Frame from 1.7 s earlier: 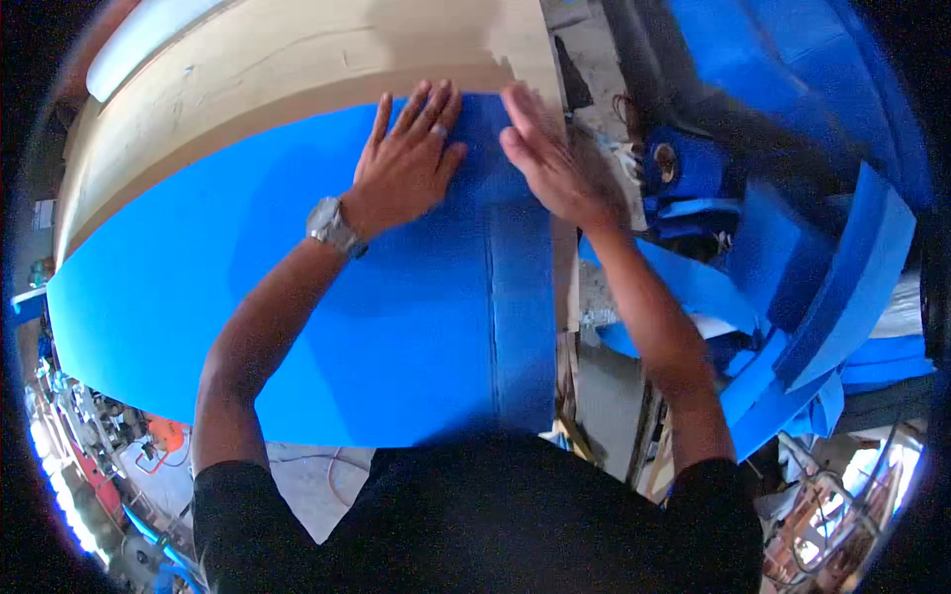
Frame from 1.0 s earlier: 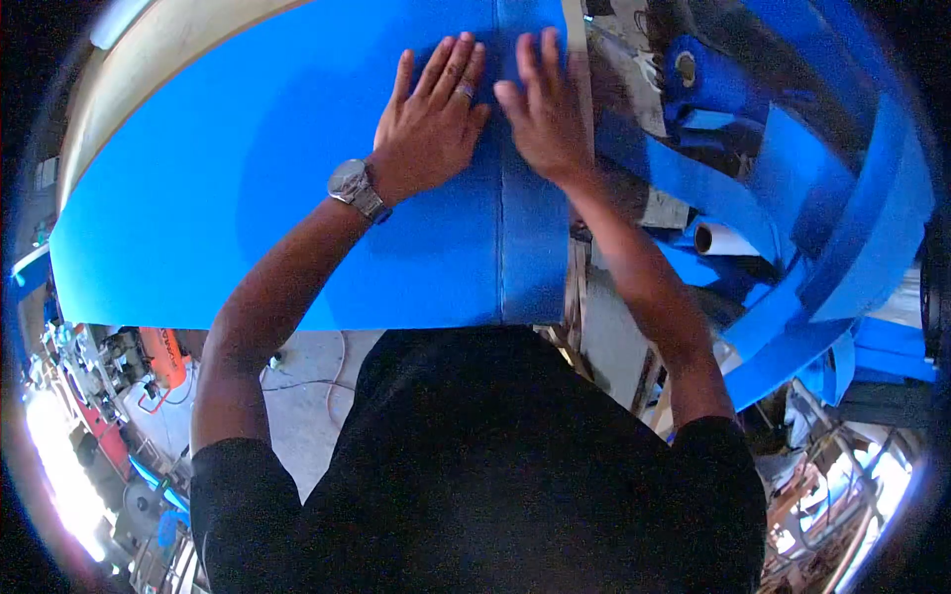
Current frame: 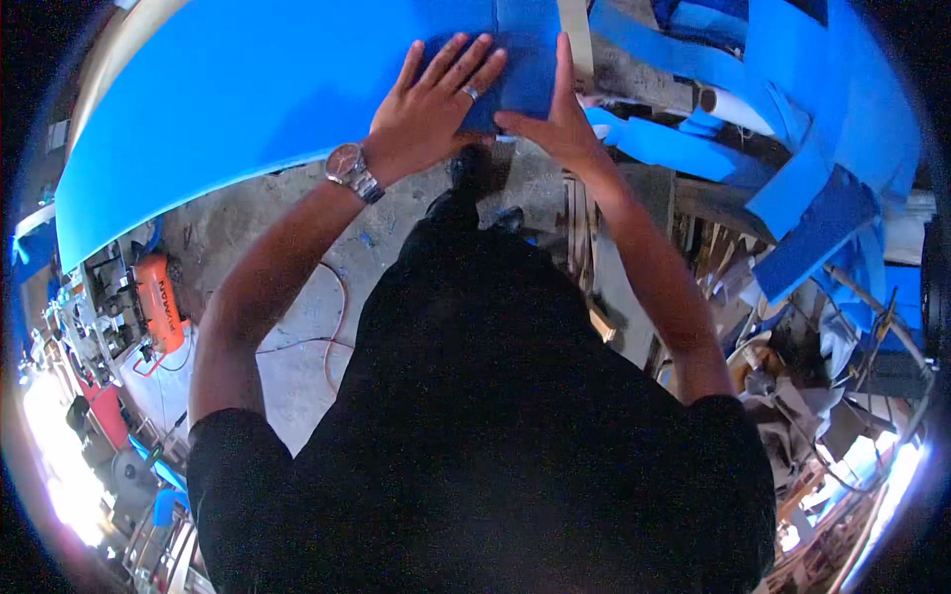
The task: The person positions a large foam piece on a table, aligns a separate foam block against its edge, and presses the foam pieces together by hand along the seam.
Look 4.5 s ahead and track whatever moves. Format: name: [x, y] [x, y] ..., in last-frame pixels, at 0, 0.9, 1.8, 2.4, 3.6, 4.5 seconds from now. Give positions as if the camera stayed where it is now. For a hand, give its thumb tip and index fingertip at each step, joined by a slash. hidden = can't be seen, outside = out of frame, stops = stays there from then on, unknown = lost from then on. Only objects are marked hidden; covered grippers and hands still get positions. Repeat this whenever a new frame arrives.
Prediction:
narrow blue foam block: [528, 52] [526, 4] [467, 26] [520, 6] stops
right hand: [502, 109]/[559, 39] [538, 10]/outside outside [565, 163]/[548, 143] [499, 92]/[497, 41] outside

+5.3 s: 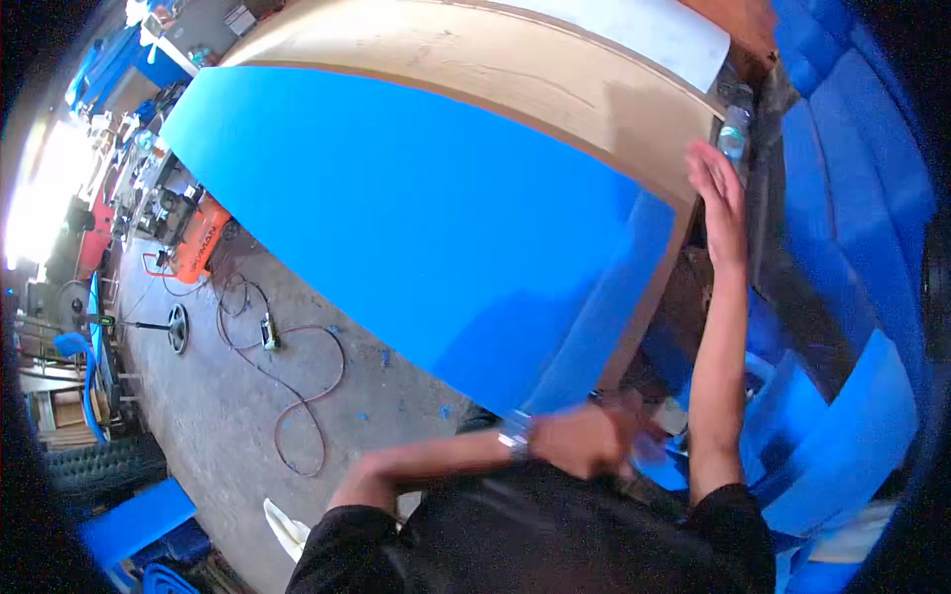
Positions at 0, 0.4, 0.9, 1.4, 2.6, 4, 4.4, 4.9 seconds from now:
narrow blue foam block: [609, 304] [609, 304] [594, 307] [586, 319] [595, 294] [591, 302] [593, 301] [581, 308]
left hand: [604, 438]/[639, 411] [457, 275]/[410, 237] [623, 209]/[628, 179] [635, 196]/[623, 189] [633, 180]/[622, 183] [625, 188]/[619, 182] [625, 201]/[629, 169] unknown
right hand: [696, 168]/[691, 148] [646, 192]/[667, 165] [647, 209]/[644, 201] [629, 227]/[618, 219] [650, 190]/[630, 187] [629, 187]/[624, 189] [627, 184]/[633, 201] [624, 185]/[625, 198]

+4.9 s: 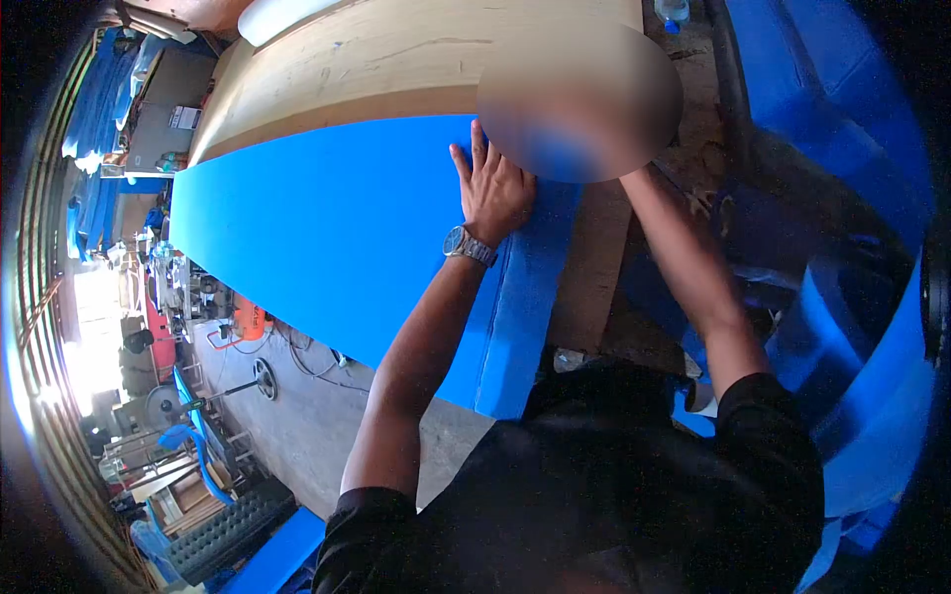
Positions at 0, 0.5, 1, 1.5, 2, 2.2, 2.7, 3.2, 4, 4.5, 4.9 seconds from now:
narrow blue foam block: [530, 275] [533, 276] [537, 268] [536, 267] [532, 271] [532, 273] [536, 277] [539, 301] stops
right hand: [528, 122]/[543, 132] [539, 116]/[544, 121] [565, 128]/[557, 124] [586, 132]/[561, 137] [556, 149]/[553, 145] [546, 154]/[554, 142] [572, 154]/[609, 133] [518, 204]/[515, 195] [500, 200]/[522, 192] [484, 271]/[518, 219] [495, 189]/[546, 143]

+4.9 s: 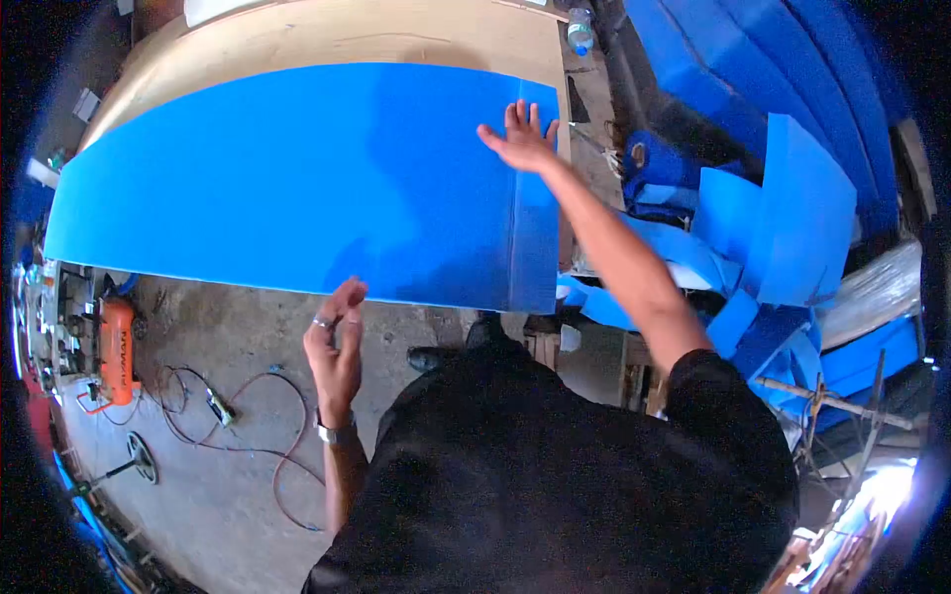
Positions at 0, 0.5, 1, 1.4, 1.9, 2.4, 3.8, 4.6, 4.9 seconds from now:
left hand: [356, 308]/[355, 283] [417, 244]/[391, 202] stops
right hand: [490, 122]/[521, 100] [494, 103]/[522, 84] [474, 248]/[499, 190] [567, 254]/[561, 237] [565, 293]/[567, 292] [562, 293]/[562, 293] [514, 265]/[507, 252] [511, 160]/[525, 156] [529, 145]/[542, 145]

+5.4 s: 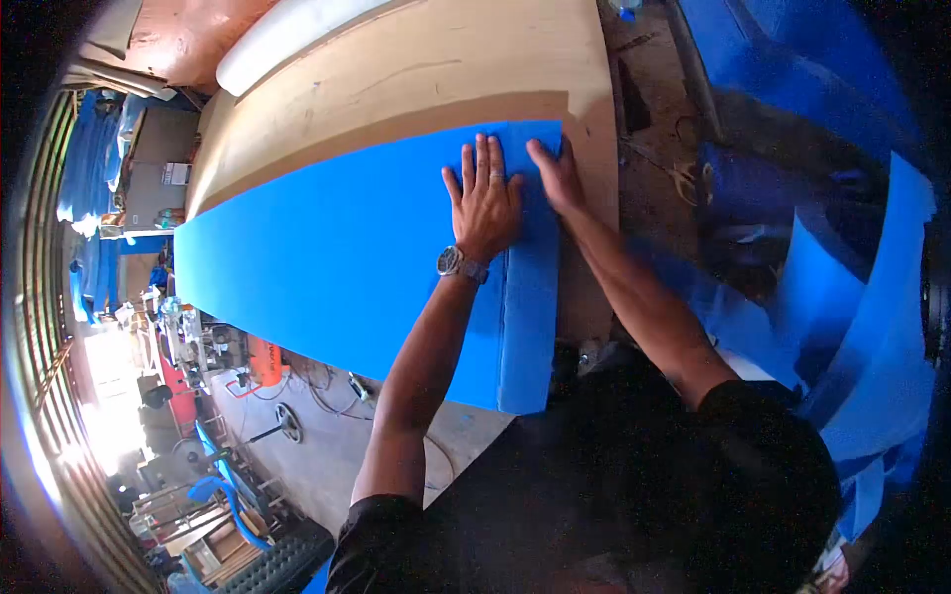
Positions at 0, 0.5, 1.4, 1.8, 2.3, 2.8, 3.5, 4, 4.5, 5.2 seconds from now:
narrow blue foam block: [532, 267] [533, 271] [536, 286] stops
left hand: [520, 184]/[489, 146] [520, 164]/[490, 130] [485, 445]/[466, 420] [516, 488]/[510, 483] [488, 447]/[486, 441] [483, 445]/[484, 439] [485, 458]/[488, 454] [432, 458]/[437, 453] [435, 436]/[433, 424] [357, 347]/[344, 340]
right hand: [531, 147]/[548, 134] [559, 136]/[543, 138] [570, 195]/[562, 196] [509, 255]/[504, 241] [502, 292]/[503, 285] [437, 407]/[430, 364] [337, 356]/[316, 350] [402, 384]/[399, 378] [377, 494]/[353, 489] unknown

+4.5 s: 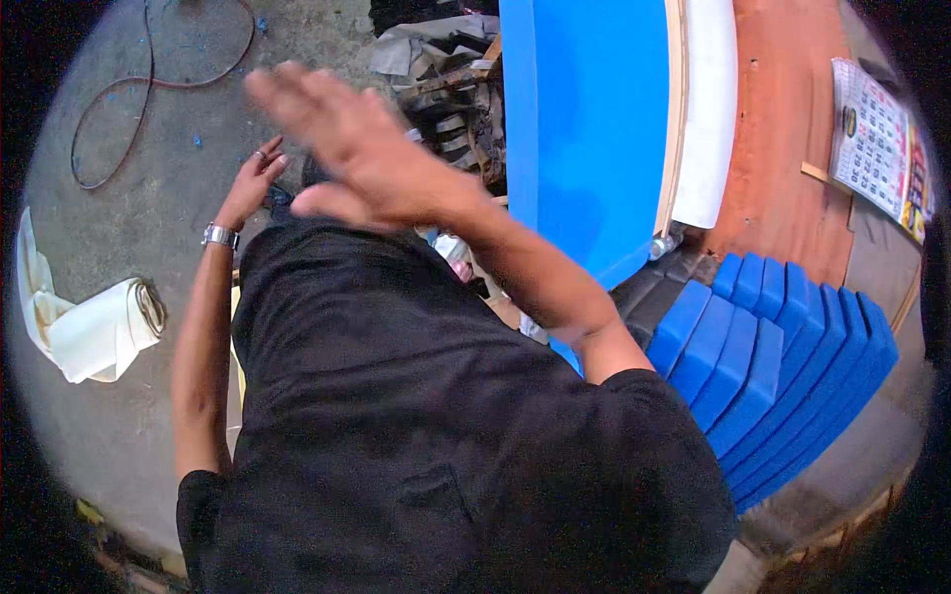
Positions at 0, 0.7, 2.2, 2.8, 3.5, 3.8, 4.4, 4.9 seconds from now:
left hand: [282, 159]/[281, 140] [534, 74]/[524, 40] outside outside unknown

